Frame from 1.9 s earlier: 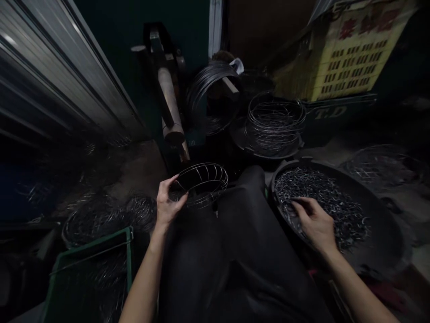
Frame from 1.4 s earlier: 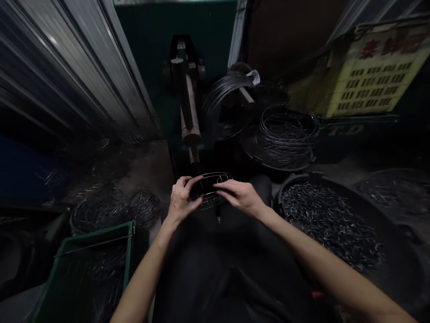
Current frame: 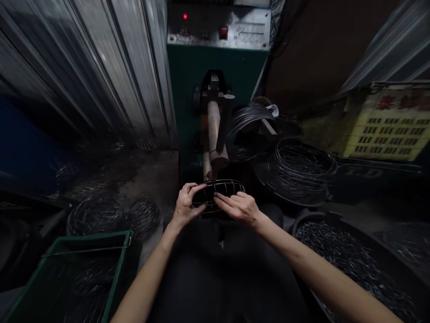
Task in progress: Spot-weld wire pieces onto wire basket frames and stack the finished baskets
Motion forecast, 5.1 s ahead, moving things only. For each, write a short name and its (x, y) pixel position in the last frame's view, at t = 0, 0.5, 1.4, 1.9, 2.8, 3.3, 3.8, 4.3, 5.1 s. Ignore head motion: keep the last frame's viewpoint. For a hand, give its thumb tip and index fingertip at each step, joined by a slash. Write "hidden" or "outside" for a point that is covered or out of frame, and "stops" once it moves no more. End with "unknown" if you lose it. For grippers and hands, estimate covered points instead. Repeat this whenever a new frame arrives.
round wire basket frame: (218, 196) (215, 191) (219, 207) (224, 210) (222, 211) (218, 204) (218, 196) (216, 191) (218, 200)
left hand: (203, 202)/(204, 185) (201, 200)/(198, 181) (204, 215)/(196, 196) (209, 216)/(213, 198) (207, 218)/(211, 199) (204, 211)/(207, 194) (203, 203)/(206, 188) (202, 197)/(205, 183) (202, 209)/(196, 191)
right hand: (221, 201)/(214, 198) (222, 199)/(212, 197) (330, 275)/(331, 274) (225, 221)/(219, 210) (225, 217)/(221, 217) (220, 211)/(216, 210) (219, 202)/(215, 202) (218, 197)/(214, 197) (308, 280)/(313, 285)

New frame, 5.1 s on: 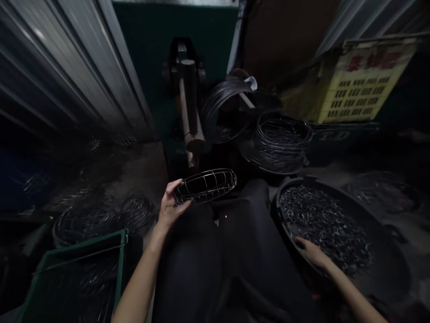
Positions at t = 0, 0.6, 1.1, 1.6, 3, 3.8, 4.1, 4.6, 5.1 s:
round wire basket frame: (205, 186) (211, 187) (206, 189) (202, 189) (206, 188) (199, 188) (202, 191) (214, 196) (209, 195)
left hand: (190, 197)/(181, 180) (197, 196)/(194, 179) (195, 201)/(187, 182) (190, 200)/(182, 181) (194, 201)/(186, 180) (186, 199)/(181, 180) (189, 200)/(184, 179) (199, 203)/(202, 183) (194, 203)/(195, 183)
right hand: (291, 238)/(295, 241) (271, 220)/(266, 216) (262, 236)/(258, 228) (273, 241)/(272, 240) (202, 219)/(203, 215) (205, 214)/(204, 210) (261, 231)/(258, 223) (242, 211)/(236, 204) (213, 197)/(202, 196)

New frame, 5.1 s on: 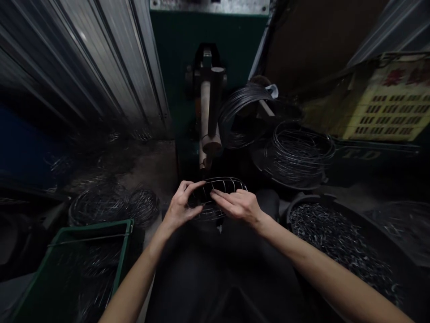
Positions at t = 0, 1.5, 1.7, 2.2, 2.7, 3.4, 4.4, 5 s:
round wire basket frame: (216, 197) (213, 180) (213, 180) (212, 178) (212, 179) (178, 245) (183, 212) (194, 140)
left hand: (201, 203)/(204, 183) (196, 190)/(200, 172) (196, 189)/(201, 172) (195, 188)/(199, 170) (194, 186)/(193, 170) (143, 264)/(142, 257) (166, 185)/(189, 190) (173, 146)/(195, 150)
right hand: (220, 199)/(209, 197) (214, 188)/(205, 186) (214, 187)/(206, 185) (214, 187)/(204, 184) (256, 193)/(253, 183) (195, 210)/(195, 209) (221, 181)/(221, 174) (228, 169)/(229, 162)

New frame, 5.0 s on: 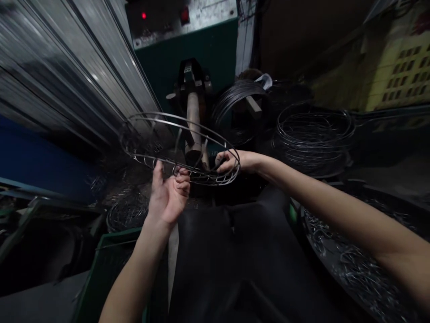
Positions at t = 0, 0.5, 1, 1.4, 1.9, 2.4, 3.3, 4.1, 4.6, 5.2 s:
round wire basket frame: (180, 153) (184, 205) (186, 204) (185, 202) (190, 206) (187, 204) (190, 206) (189, 199) (181, 197) (180, 198)
left hand: (162, 161)/(178, 163) (178, 187)/(190, 180) (178, 185)/(190, 178) (178, 185)/(189, 178) (181, 187)/(192, 182) (181, 187)/(193, 182) (182, 188)/(193, 182) (178, 184)/(188, 177) (170, 183)/(180, 173) (170, 184)/(179, 175)
right hand: (218, 172)/(219, 165) (223, 163)/(223, 161) (214, 166)/(213, 161) (213, 165)/(211, 162) (215, 162)/(215, 159) (220, 164)/(219, 160) (232, 170)/(230, 167) (230, 175)/(230, 173) (214, 168)/(213, 164) (214, 175)/(215, 170)

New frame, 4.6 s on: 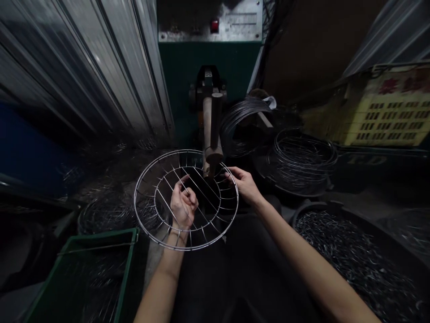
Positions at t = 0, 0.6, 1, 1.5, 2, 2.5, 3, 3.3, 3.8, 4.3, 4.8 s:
round wire basket frame: (187, 199) (187, 201) (185, 197) (183, 199) (183, 207) (184, 196) (185, 196) (184, 194) (181, 196) (181, 191) (182, 194)
left hand: (179, 183)/(188, 174) (179, 184)/(187, 176) (177, 182)/(183, 175) (175, 186)/(181, 193) (173, 190)/(181, 197) (174, 184)/(181, 190) (176, 186)/(182, 191) (174, 183)/(181, 189) (176, 188)/(181, 192) (176, 185)/(180, 189) (180, 189)/(183, 192)
right hand: (224, 173)/(222, 170) (225, 181)/(224, 175) (218, 173)/(219, 173) (223, 182)/(224, 177) (222, 182)/(230, 174) (218, 175)/(226, 165) (224, 179)/(224, 175) (218, 172)/(219, 171) (222, 180)/(222, 177) (218, 177)/(222, 174) (225, 182)/(226, 176)

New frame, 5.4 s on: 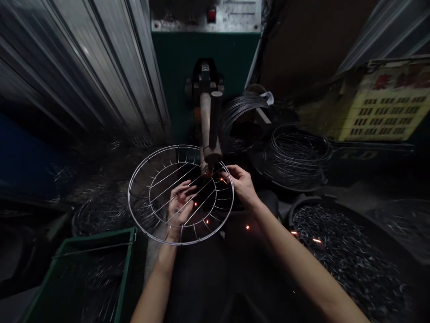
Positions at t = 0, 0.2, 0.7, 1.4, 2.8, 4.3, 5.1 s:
left hand: (195, 199)/(185, 189) (181, 183)/(195, 182) (194, 190)/(201, 180) (192, 186)/(194, 175) (192, 187)/(190, 176) (185, 171)/(189, 177) (182, 167)/(185, 172)
right hand: (224, 175)/(224, 172) (230, 183)/(230, 177) (228, 182)/(228, 177) (218, 168)/(223, 157) (229, 181)/(228, 174) (225, 179)/(224, 175) (220, 168)/(220, 168)

